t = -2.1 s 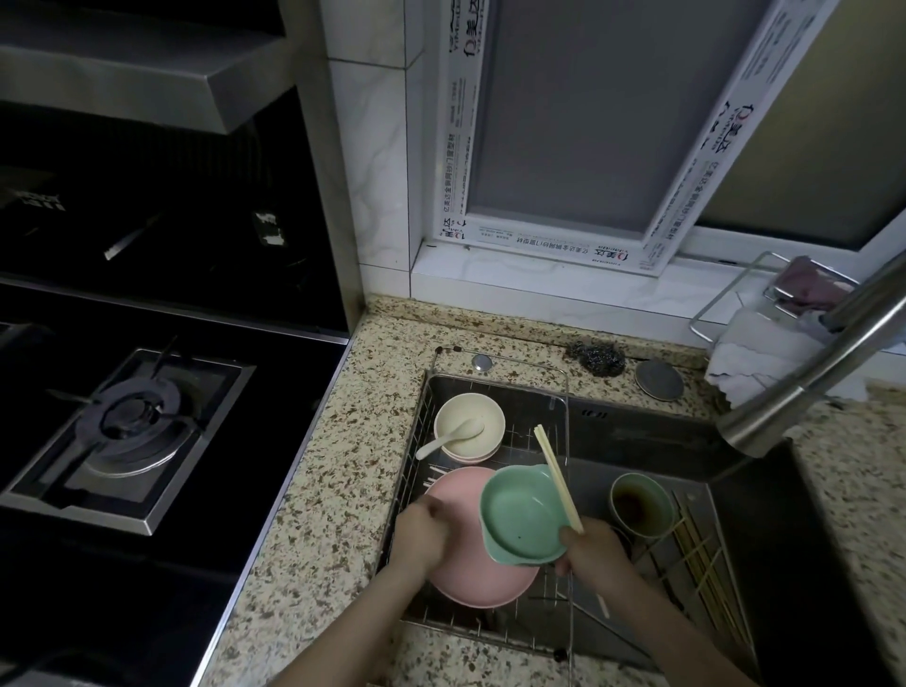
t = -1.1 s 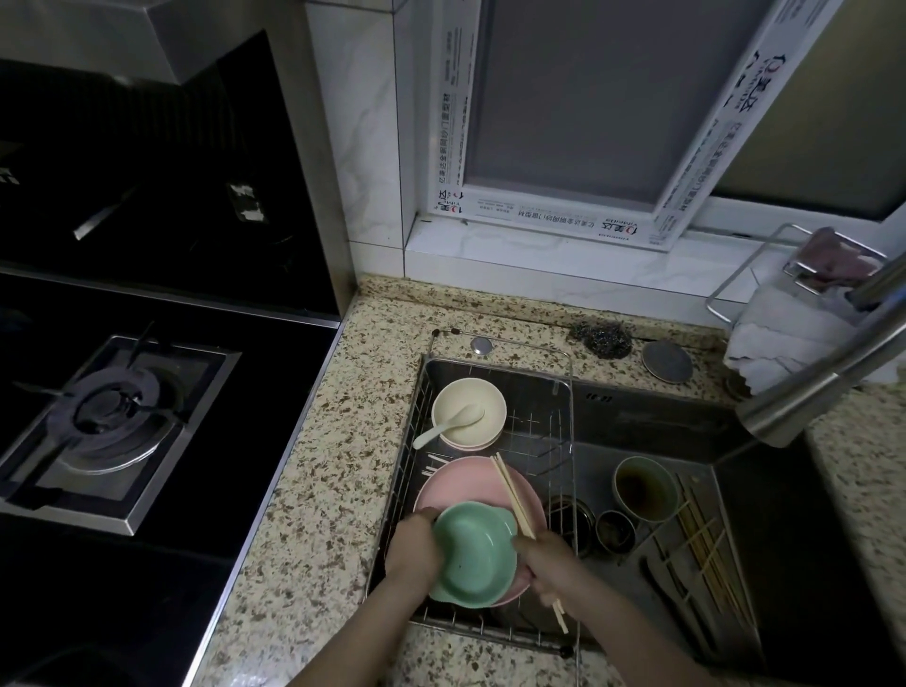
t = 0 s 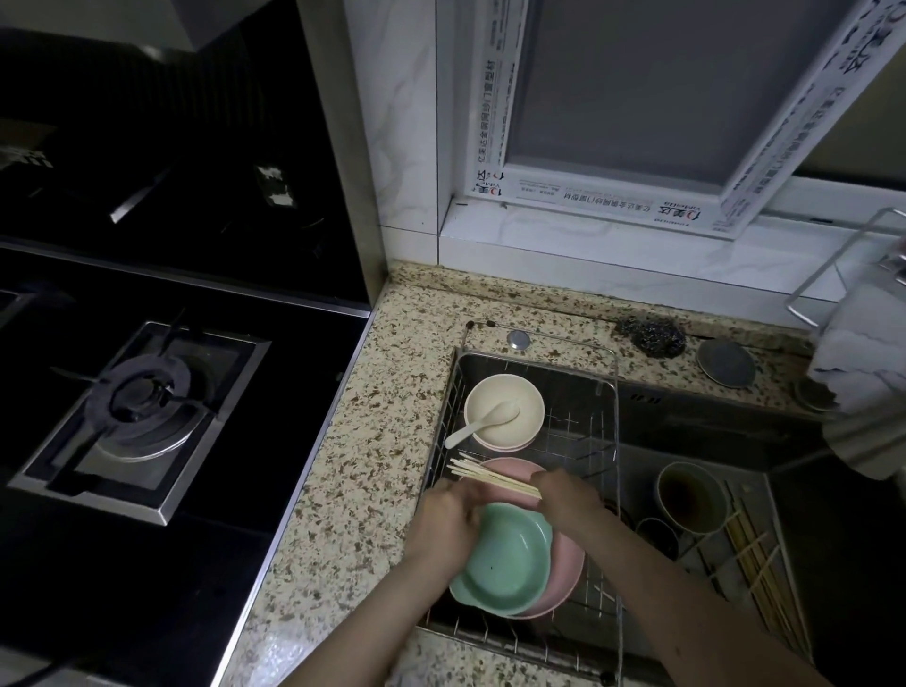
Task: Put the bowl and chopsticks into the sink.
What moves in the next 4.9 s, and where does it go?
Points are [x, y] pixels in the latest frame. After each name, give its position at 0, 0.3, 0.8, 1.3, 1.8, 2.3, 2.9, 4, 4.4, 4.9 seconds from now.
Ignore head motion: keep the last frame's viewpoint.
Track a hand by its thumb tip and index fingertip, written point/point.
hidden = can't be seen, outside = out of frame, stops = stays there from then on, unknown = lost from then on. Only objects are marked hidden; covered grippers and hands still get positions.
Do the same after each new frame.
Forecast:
green bowl with handles: [503, 558] [505, 559] [489, 574] stops
bunch of pale chopsticks: [497, 479] [506, 484] [530, 495] [486, 476] stops
left hand: [467, 504]/[482, 488] [479, 504]/[498, 488] [504, 492]/[520, 489] [648, 513]/[645, 512] outside unknown
right hand: [546, 495]/[539, 486] [554, 506]/[546, 499] [582, 510]/[560, 509] [733, 562]/[714, 548] outside unknown

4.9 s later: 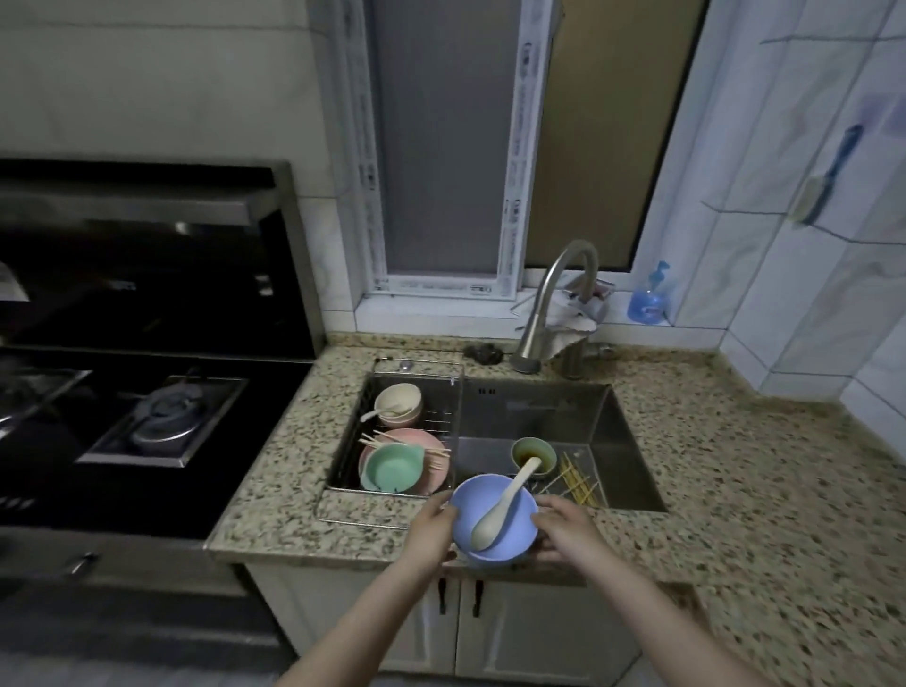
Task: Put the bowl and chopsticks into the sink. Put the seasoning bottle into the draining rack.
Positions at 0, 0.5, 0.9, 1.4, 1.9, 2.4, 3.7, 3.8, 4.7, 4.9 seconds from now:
blue bowl with spoon: [494, 517] [375, 474] [375, 458] [397, 441] [397, 466] stops
left hand: [456, 510]/[462, 498] [322, 471]/[329, 468] [332, 453]/[342, 450] [343, 422]/[350, 421] [354, 431]/[358, 431] [346, 421]/[352, 421] [263, 441]/[277, 445] [281, 447]/[292, 450] [634, 650]/[652, 670] outside
right hand: [532, 516]/[523, 505] [404, 470]/[402, 460] [405, 450]/[408, 441] [417, 429]/[419, 420] [421, 448]/[420, 440] [415, 430]/[414, 427] [340, 406]/[328, 407] [362, 409]/[350, 410] [800, 686]/[781, 682] outside

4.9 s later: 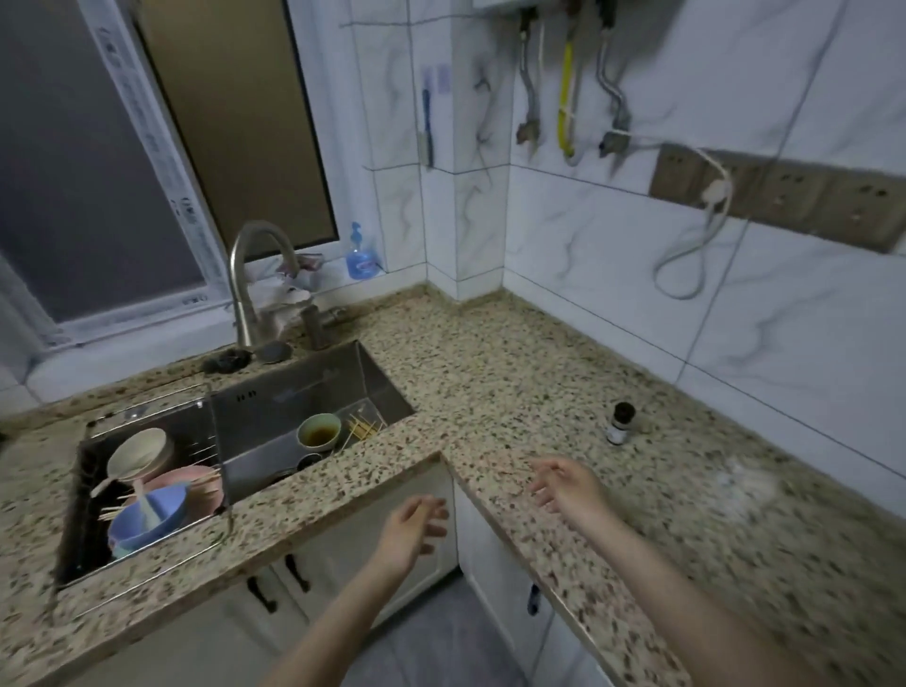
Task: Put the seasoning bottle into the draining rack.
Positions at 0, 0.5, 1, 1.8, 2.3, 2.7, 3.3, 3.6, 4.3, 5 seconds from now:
black-capped seasoning bottle: [620, 422] [620, 422] [620, 422] [620, 422] [620, 422] [617, 414] [610, 399] [584, 368] [255, 489] hidden
clear glass spice jar with white stuffing: hidden [720, 625] [720, 625] [739, 619] [716, 557] [707, 473] [689, 437] [691, 403] [398, 467] outside
left hand: [430, 497]/[445, 503] [551, 546]/[559, 564] [589, 569]/[576, 600] [636, 493]/[636, 505] [625, 448]/[629, 453] [633, 420]/[608, 403] [627, 406]/[615, 396] [598, 361]/[588, 356] [240, 479]/[239, 476] unknown
right hand: [540, 466]/[528, 468] [733, 560]/[716, 565] [796, 627]/[772, 618] [717, 639]/[727, 571] [728, 561]/[740, 546] [731, 462]/[739, 463] [710, 427]/[707, 432] [707, 379]/[699, 386] [400, 424]/[402, 415] outside

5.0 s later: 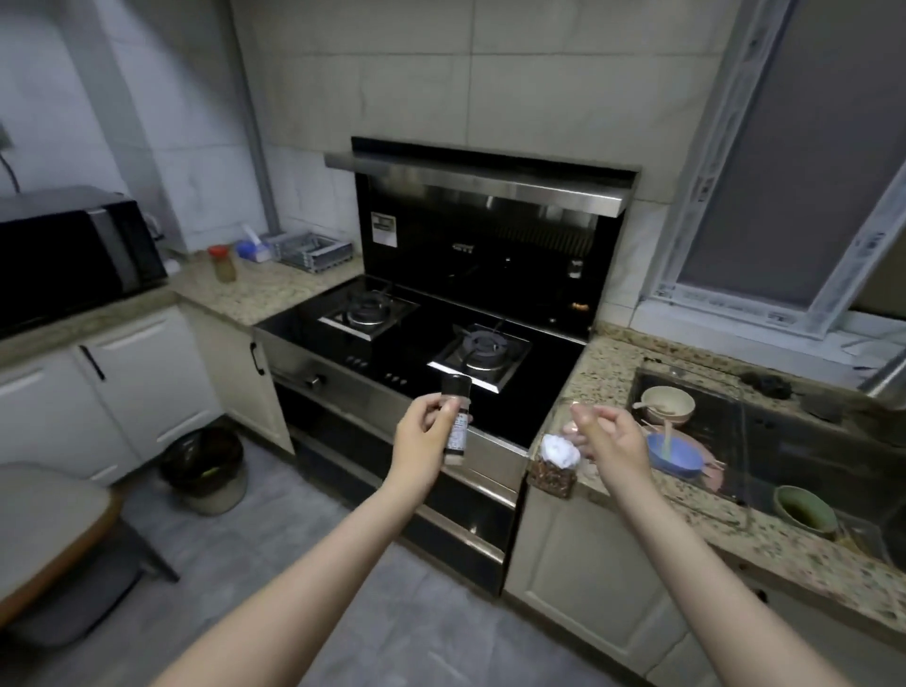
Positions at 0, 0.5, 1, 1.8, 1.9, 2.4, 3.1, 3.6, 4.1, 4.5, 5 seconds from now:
black-capped seasoning bottle: [454, 418] [319, 353] [255, 270] [199, 238] [202, 233] [256, 226] [294, 228] [311, 229] [328, 238] stops
clear glass spice jar with white stuffing: [559, 455] [403, 364] [345, 272] [274, 245] [273, 242] [306, 238] [320, 231] [329, 225] [338, 240] stops
left hand: [455, 403]/[461, 403] [317, 337]/[317, 337] [254, 255]/[252, 257] [197, 226]/[197, 229] [199, 223]/[199, 223] [253, 217]/[255, 221] [295, 220]/[295, 220] [312, 229]/[310, 222] [325, 238]/[328, 233] [330, 242]/[334, 236] [322, 240]/[326, 232]
right hand: [572, 408]/[583, 410] [398, 326]/[412, 326] [340, 237]/[351, 240] [262, 217]/[275, 220] [261, 215]/[274, 216] [299, 215]/[311, 216] [316, 215]/[329, 213] [321, 218]/[330, 214] [329, 232]/[337, 229] stops

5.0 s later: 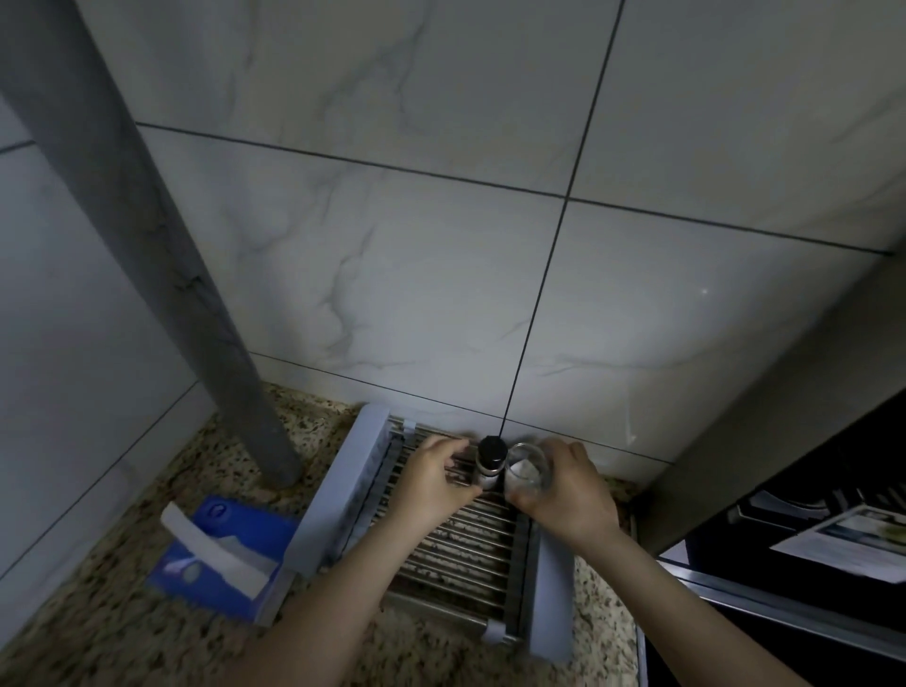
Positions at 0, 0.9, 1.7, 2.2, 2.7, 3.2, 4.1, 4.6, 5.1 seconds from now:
red-lidded seasoning jar: outside outside outside [270, 613] [412, 477] [440, 450] [442, 450] [444, 457] [444, 457]
left hand: [481, 486]/[470, 436] outside outside [311, 653]/[208, 579] [438, 501]/[393, 428] [455, 469]/[425, 406] [461, 487]/[417, 413] [496, 536]/[449, 447] outside
right hand: [506, 490]/[527, 445] outside/[497, 681] outside [464, 591]/[448, 600] [534, 476]/[549, 433] [513, 483]/[513, 436] [520, 494]/[537, 446] [630, 568]/[648, 525] outside

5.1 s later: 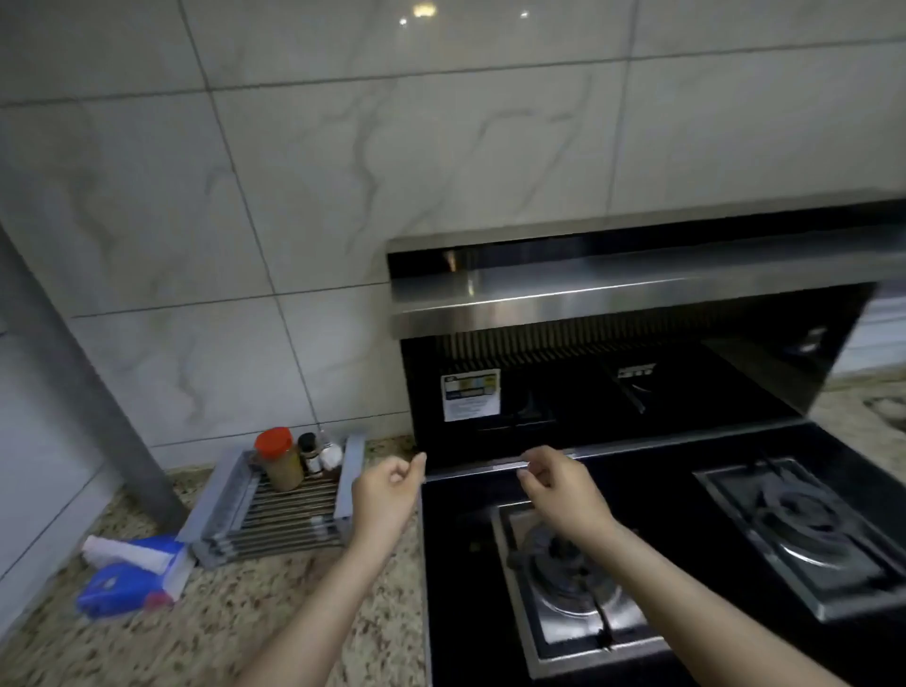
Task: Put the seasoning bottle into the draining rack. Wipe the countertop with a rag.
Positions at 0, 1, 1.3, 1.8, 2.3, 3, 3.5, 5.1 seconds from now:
left hand: [419, 456]/[408, 495] outside outside outside outside outside outside outside
right hand: [519, 469]/[519, 457] outside outside outside unknown

